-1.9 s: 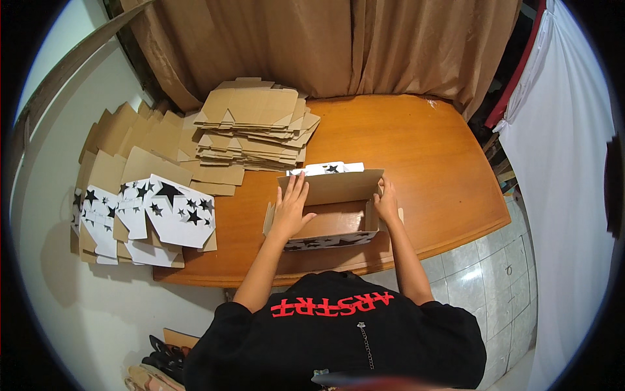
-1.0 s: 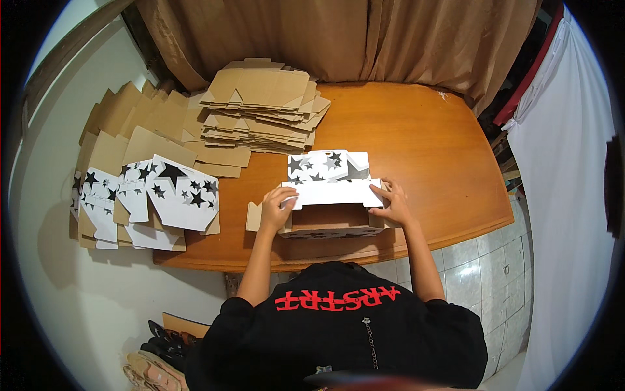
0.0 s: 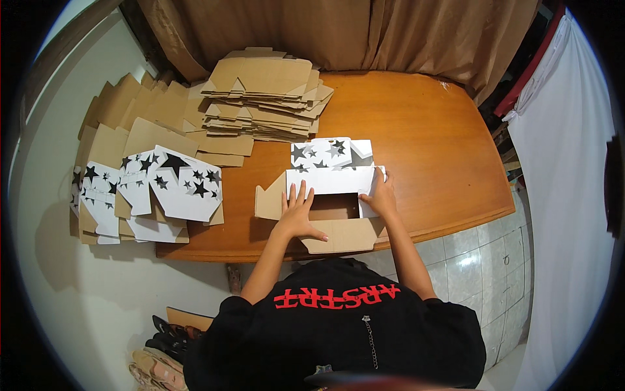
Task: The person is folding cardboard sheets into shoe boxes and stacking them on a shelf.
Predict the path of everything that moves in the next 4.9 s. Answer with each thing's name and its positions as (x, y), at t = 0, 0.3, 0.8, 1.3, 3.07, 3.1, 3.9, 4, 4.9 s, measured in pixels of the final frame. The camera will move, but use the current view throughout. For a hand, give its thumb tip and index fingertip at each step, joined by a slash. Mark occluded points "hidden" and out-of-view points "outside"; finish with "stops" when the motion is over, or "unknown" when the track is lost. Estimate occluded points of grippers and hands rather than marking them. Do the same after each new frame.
white star-patterned cardboard shoe box: (330, 195) (332, 197) (333, 196) (335, 195) (334, 190) (335, 190) (314, 157) (301, 161) (312, 167)
left hand: (325, 245)/(310, 190) (322, 232)/(305, 188) (303, 210)/(291, 186) (326, 227)/(316, 203) (304, 206)/(291, 200) (304, 206)/(292, 202) (343, 204)/(331, 183) (340, 208)/(341, 194) (298, 197)/(289, 183)
right hand: (361, 196)/(377, 168) (364, 199)/(381, 170) (356, 194)/(384, 168) (355, 193)/(384, 167) (366, 185)/(385, 170) (367, 185)/(386, 169) (385, 157)/(385, 152) (379, 156)/(377, 152) (354, 168)/(354, 161)

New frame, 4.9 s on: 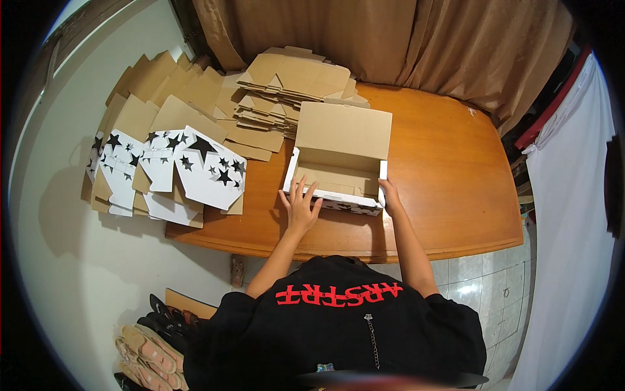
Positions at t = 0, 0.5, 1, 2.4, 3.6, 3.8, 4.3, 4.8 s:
left hand: (321, 200)/(314, 184) (325, 202)/(329, 193) (328, 209)/(327, 207) (315, 190)/(298, 179) (328, 197)/(322, 188) stops
right hand: (378, 180)/(378, 173) (386, 144)/(395, 141) (390, 168)/(391, 163) (355, 197)/(365, 187) (338, 198)/(339, 193) (337, 200)/(338, 194) (338, 199)/(335, 189) (338, 193)/(338, 187)

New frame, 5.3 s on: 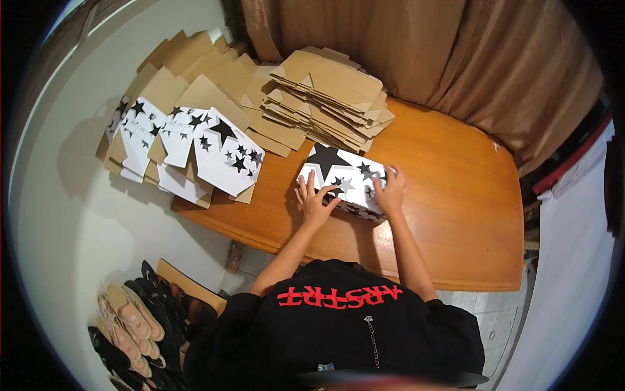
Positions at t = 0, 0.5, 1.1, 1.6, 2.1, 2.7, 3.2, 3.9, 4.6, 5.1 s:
white star-patterned cardboard shoe box: (347, 181) (331, 206) (214, 249) hidden hidden hidden hidden hidden hidden hidden
left hand: (339, 201)/(331, 189) (338, 233)/(320, 222) (239, 329)/(177, 289) unknown
right hand: (375, 180)/(386, 170) (365, 210)/(375, 211) (277, 319)/(296, 269) unknown

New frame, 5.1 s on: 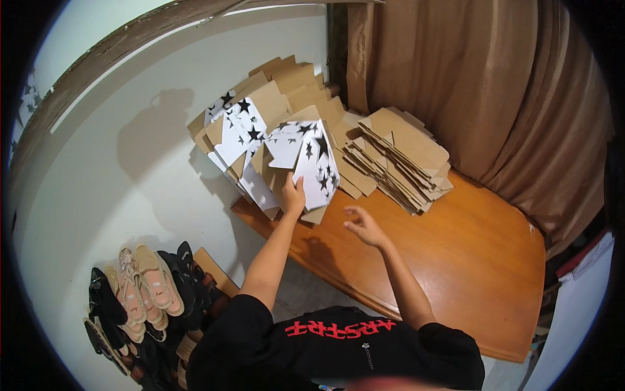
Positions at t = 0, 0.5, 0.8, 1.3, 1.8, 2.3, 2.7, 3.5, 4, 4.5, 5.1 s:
white star-patterned cardboard shoe box: (301, 166) (368, 194) (391, 249) (400, 260) (405, 258) (402, 259) (402, 257) (410, 259) (411, 259) (408, 261) (405, 261)
left hand: (302, 178)/(298, 173) (372, 238)/(372, 236) (384, 296)/(390, 292) (372, 255)/(366, 244) (371, 258)/(370, 234) (354, 249)/(335, 239) (358, 246)/(353, 249) (367, 248)/(359, 235) (367, 252)/(365, 233) (376, 275)/(360, 232) (372, 279)/(372, 238)
right hand: (346, 224)/(347, 210) (384, 238)/(421, 212) (421, 281)/(439, 278) (439, 294)/(445, 289) (449, 286)/(452, 282) (436, 280)/(434, 281) (432, 281)/(428, 282) (444, 285)/(454, 289) (457, 289)/(465, 278) (446, 279)/(466, 271) (444, 281)/(458, 259)

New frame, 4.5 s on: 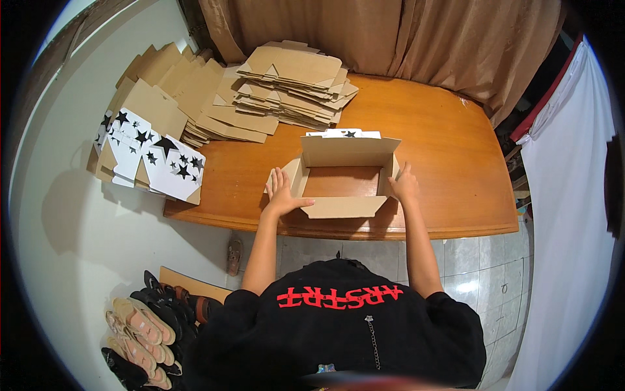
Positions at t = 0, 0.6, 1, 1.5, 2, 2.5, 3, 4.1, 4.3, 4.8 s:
left hand: (314, 205)/(280, 172) (313, 211)/(294, 172) (326, 204)/(308, 164) (334, 203)/(318, 169) (336, 200)/(320, 171) (307, 185)/(286, 166) (320, 191)/(314, 171) (319, 198)/(313, 193) (317, 176)/(309, 171) (314, 180)/(304, 169)
right hand: (390, 178)/(408, 163) (389, 181)/(393, 155) (387, 183)/(384, 169) (414, 171)/(406, 173) (363, 173)/(379, 154) (359, 178)/(382, 160) (357, 174)/(380, 162) (372, 161)/(379, 161) (365, 165)/(379, 157) (359, 179)/(380, 156)

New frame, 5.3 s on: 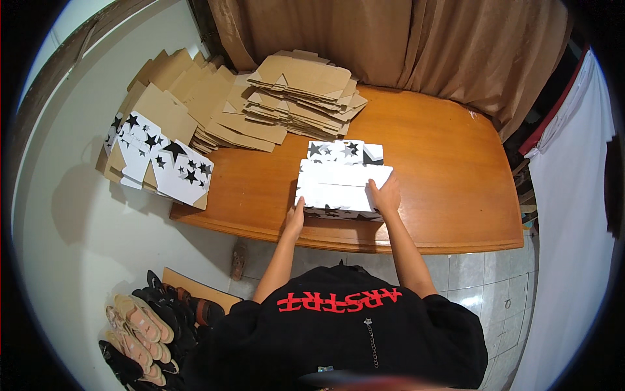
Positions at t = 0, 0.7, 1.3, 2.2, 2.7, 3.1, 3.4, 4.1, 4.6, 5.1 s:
white star-patterned cardboard shoe box: (344, 184) (357, 164) (347, 180) (345, 189) (343, 185) (346, 183) (348, 184) stops
left hand: (302, 196)/(295, 201) (363, 210)/(341, 186) (376, 237)/(381, 225) (334, 218)/(329, 219) (333, 211)/(298, 187) (336, 210)/(298, 183) (337, 207)/(304, 182) (326, 194)/(316, 182) stops
right hand: (370, 183)/(394, 171) (394, 190)/(401, 187) (383, 187)/(388, 183) (393, 179)/(394, 179) (354, 215)/(365, 202) (359, 209)/(364, 196) (363, 209)/(365, 196) (362, 209)/(367, 196) (354, 210)/(364, 195) (353, 207)/(359, 195)

